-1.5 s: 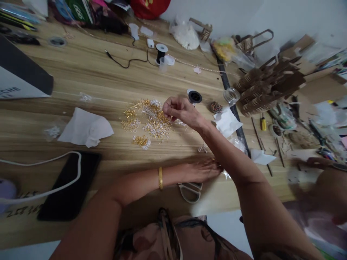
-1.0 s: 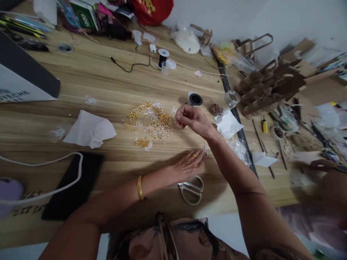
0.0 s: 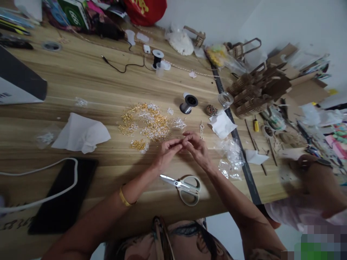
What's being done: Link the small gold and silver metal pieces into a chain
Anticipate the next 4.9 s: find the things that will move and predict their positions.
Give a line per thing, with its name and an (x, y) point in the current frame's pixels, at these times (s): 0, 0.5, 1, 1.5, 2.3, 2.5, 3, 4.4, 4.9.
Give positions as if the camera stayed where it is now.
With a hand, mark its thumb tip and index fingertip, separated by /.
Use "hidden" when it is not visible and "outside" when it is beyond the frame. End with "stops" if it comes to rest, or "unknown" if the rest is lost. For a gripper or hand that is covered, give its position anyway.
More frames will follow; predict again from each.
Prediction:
beaded metal chain: (202, 133) (202, 133) (202, 142) (202, 144) (280, 144) (219, 140) (199, 133) (201, 138) (204, 148)
right hand: (184, 143)/(184, 145) (180, 144)/(180, 145) (203, 125)/(204, 124) (204, 127)/(205, 128) (278, 145)/(286, 142) (221, 128)/(224, 129) (199, 115)/(198, 115) (206, 155)/(207, 151) (193, 129)/(196, 118)

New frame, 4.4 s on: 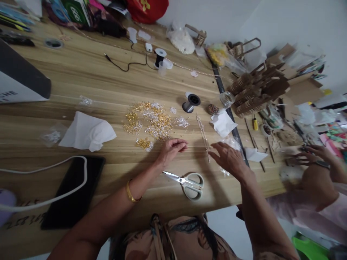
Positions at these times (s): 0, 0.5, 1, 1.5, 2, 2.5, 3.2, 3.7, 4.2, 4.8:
beaded metal chain: (204, 136) (207, 146) (205, 138) (205, 139) (205, 136) stops
thin beading wire strand: (187, 144) (187, 144) (180, 136) (177, 139) (170, 134) (165, 134) stops
left hand: (188, 145)/(188, 144) (187, 144)/(188, 144) (180, 136)/(181, 134) (178, 139)/(178, 138) (171, 137)/(171, 136) (171, 137)/(169, 139) (167, 134)/(166, 131) (166, 134)/(166, 133) stops
right hand: (209, 152)/(210, 149) (196, 128)/(199, 117) (203, 123)/(202, 120) (200, 117)/(202, 118) (173, 133)/(170, 133) (167, 135)/(165, 135) stops

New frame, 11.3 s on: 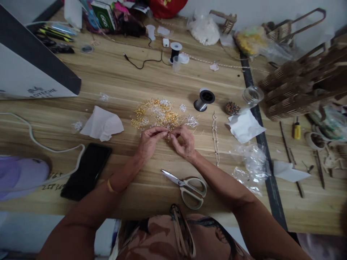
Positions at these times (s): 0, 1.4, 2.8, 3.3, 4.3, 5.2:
thin beading wire strand: (169, 131) (170, 131) (169, 128) (168, 131) (168, 131) (188, 123)
right hand: (171, 136)/(171, 137) (170, 134)/(170, 136) (174, 132)/(171, 129) (170, 135)/(167, 133) (169, 134)/(168, 134) (193, 120)/(191, 122)

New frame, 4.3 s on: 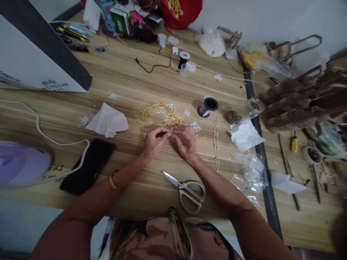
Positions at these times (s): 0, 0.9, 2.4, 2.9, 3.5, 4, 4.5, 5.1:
thin beading wire strand: (172, 132) (192, 126) (192, 122) (190, 122) (189, 122) (187, 123) (182, 124) (181, 126)
left hand: (171, 134)/(171, 134) (172, 136)/(173, 136) (173, 142)/(177, 133) (172, 149)/(177, 139) (172, 138)/(171, 139) (169, 133)/(171, 134) (167, 133)/(169, 132) (168, 136)/(171, 136)
right hand: (173, 136)/(172, 135) (198, 124)/(195, 126) (193, 123)/(191, 124) (192, 123)/(190, 125) (190, 124)/(189, 125) (188, 124)/(186, 126) (183, 128)/(182, 126) (184, 127)/(183, 128)

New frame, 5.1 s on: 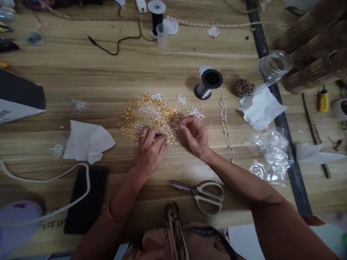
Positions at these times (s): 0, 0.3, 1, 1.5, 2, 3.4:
thin beading wire strand: (178, 126) (173, 131) (166, 137) (178, 125) (180, 124) (188, 116)
left hand: (165, 140)/(168, 139) (162, 136)/(164, 132) (165, 137)/(167, 141) (165, 136)/(167, 125) (171, 142)/(173, 137) (170, 132)/(173, 128)
right hand: (181, 127)/(180, 128) (177, 131)/(177, 133) (171, 141)/(168, 140) (182, 128)/(181, 131) (184, 125)/(183, 127) (192, 117)/(190, 119)

